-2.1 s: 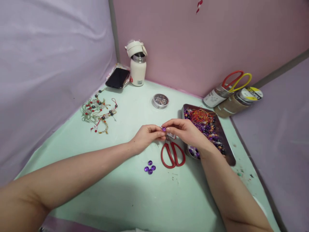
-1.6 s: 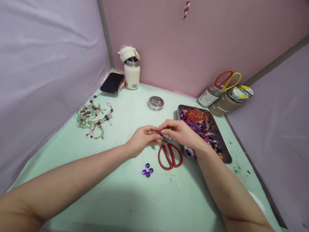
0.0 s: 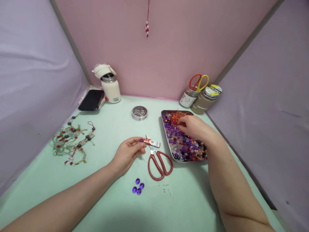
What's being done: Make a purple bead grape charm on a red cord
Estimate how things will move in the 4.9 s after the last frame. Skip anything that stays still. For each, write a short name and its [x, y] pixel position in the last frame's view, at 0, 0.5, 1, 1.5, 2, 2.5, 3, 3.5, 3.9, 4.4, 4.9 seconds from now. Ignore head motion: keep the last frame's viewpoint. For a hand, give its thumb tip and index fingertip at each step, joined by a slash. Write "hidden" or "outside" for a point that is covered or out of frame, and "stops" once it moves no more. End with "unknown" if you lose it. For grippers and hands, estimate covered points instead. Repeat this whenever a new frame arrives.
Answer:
purple bead: hidden [153, 138] [153, 138] [153, 138] [153, 138] [152, 138] [152, 137] [146, 143] [144, 144] [145, 144] [146, 147]
right hand: [179, 126]/[179, 129] [154, 141]/[151, 137] [152, 142]/[150, 139] [152, 143]/[152, 139] [152, 143]/[152, 140] [152, 140]/[151, 139] [153, 139]/[150, 137] [147, 145]/[145, 144] [147, 142]/[142, 144] [148, 142]/[143, 136] [147, 143]/[145, 146]

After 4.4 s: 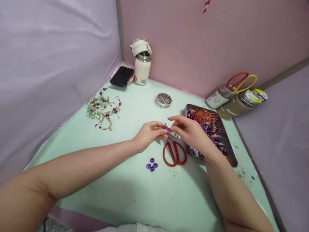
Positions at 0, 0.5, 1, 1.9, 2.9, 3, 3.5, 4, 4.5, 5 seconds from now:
left hand: [169, 130]/[166, 128] [170, 133]/[168, 130] [167, 121]/[171, 124] [181, 126]/[185, 130] [171, 122]/[168, 124] [168, 122]/[166, 123] [165, 122]/[162, 122] stops
right hand: [172, 127]/[168, 121] [172, 128]/[168, 130] [181, 127]/[176, 130] [193, 122]/[189, 124] [192, 118]/[189, 111] [198, 114]/[196, 108] [211, 122]/[207, 123] [206, 125]/[202, 124] [202, 125]/[200, 124] [192, 120]/[191, 117]

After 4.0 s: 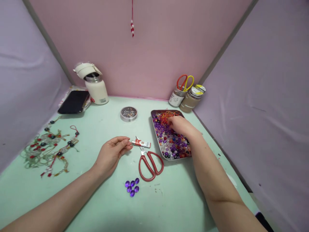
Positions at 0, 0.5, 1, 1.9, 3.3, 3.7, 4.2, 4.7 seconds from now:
purple bead: hidden hidden [151, 127] [139, 136] [135, 138] [133, 143] [128, 143] [125, 140]
left hand: [129, 139]/[129, 139] [129, 139]/[128, 140] [130, 141]/[130, 141] [131, 143]/[131, 144] [132, 144]/[132, 144] [133, 146]/[133, 145] [132, 145]/[133, 145] [130, 142]/[129, 142]
right hand: [173, 127]/[169, 127] [170, 128]/[168, 127] [154, 129]/[152, 126] [138, 138]/[138, 135] [135, 141]/[134, 139] [132, 146]/[131, 142] [137, 134]/[133, 133] [133, 142]/[132, 140]

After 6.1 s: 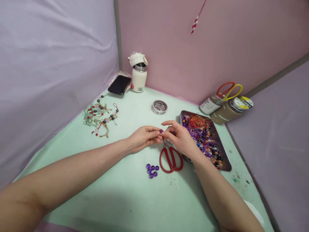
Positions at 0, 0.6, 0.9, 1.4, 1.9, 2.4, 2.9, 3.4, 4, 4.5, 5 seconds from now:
purple bead: [161, 131] [159, 128] [159, 128] [158, 127] [158, 126] [160, 130] [160, 130] [160, 130] [161, 132] [164, 129] [162, 131]
left hand: [161, 133]/[162, 133] [158, 129]/[159, 129] [158, 129]/[159, 128] [158, 128]/[158, 128] [158, 127]/[158, 126] [161, 131]/[160, 129] [161, 132]/[160, 130] [161, 132]/[160, 130] [163, 135]/[162, 134] [158, 126]/[159, 131] [160, 128]/[161, 131]
right hand: [163, 132]/[162, 127] [165, 131]/[166, 129] [167, 129]/[165, 130] [169, 130]/[167, 125] [174, 127]/[172, 128] [175, 126]/[172, 128] [170, 128]/[169, 131] [168, 129]/[168, 132] [163, 135]/[160, 134] [166, 130]/[164, 129] [163, 132]/[162, 131]

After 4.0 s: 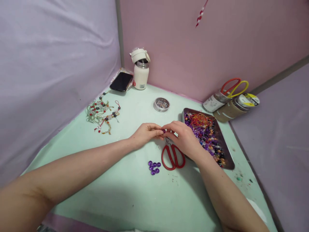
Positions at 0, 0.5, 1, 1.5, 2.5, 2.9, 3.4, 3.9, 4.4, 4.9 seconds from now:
left hand: [165, 132]/[165, 131] [160, 123]/[161, 128] [162, 126]/[163, 128] [160, 125]/[161, 127] [161, 125]/[163, 126] [161, 117]/[161, 119] [166, 121]/[163, 121] [167, 126]/[165, 126] stops
right hand: [166, 133]/[162, 131] [168, 128]/[166, 126] [166, 129]/[164, 128] [165, 130]/[163, 124] [171, 129]/[167, 131] [171, 127]/[169, 128] [169, 125]/[170, 124] [168, 126]/[171, 121] [164, 128]/[166, 127] [164, 128]/[163, 131]

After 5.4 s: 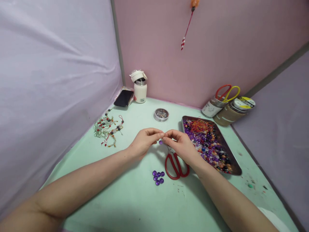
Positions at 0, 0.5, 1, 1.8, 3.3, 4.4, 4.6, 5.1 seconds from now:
purple bead: [161, 142] [158, 159] [158, 170] hidden hidden hidden hidden hidden
purple bead cluster on clear line: [158, 177] [158, 177] [155, 174] [156, 169] stops
left hand: [165, 134]/[165, 135] [170, 139]/[170, 143] [164, 127]/[162, 129] [169, 140]/[169, 142] [169, 137]/[167, 140] [170, 140]/[168, 142] stops
right hand: [163, 138]/[163, 139] [159, 158]/[158, 160] [158, 166]/[159, 170] [169, 138]/[167, 137] [170, 135]/[171, 137] [199, 133]/[194, 133] [197, 133]/[193, 133] [201, 133]/[197, 133]

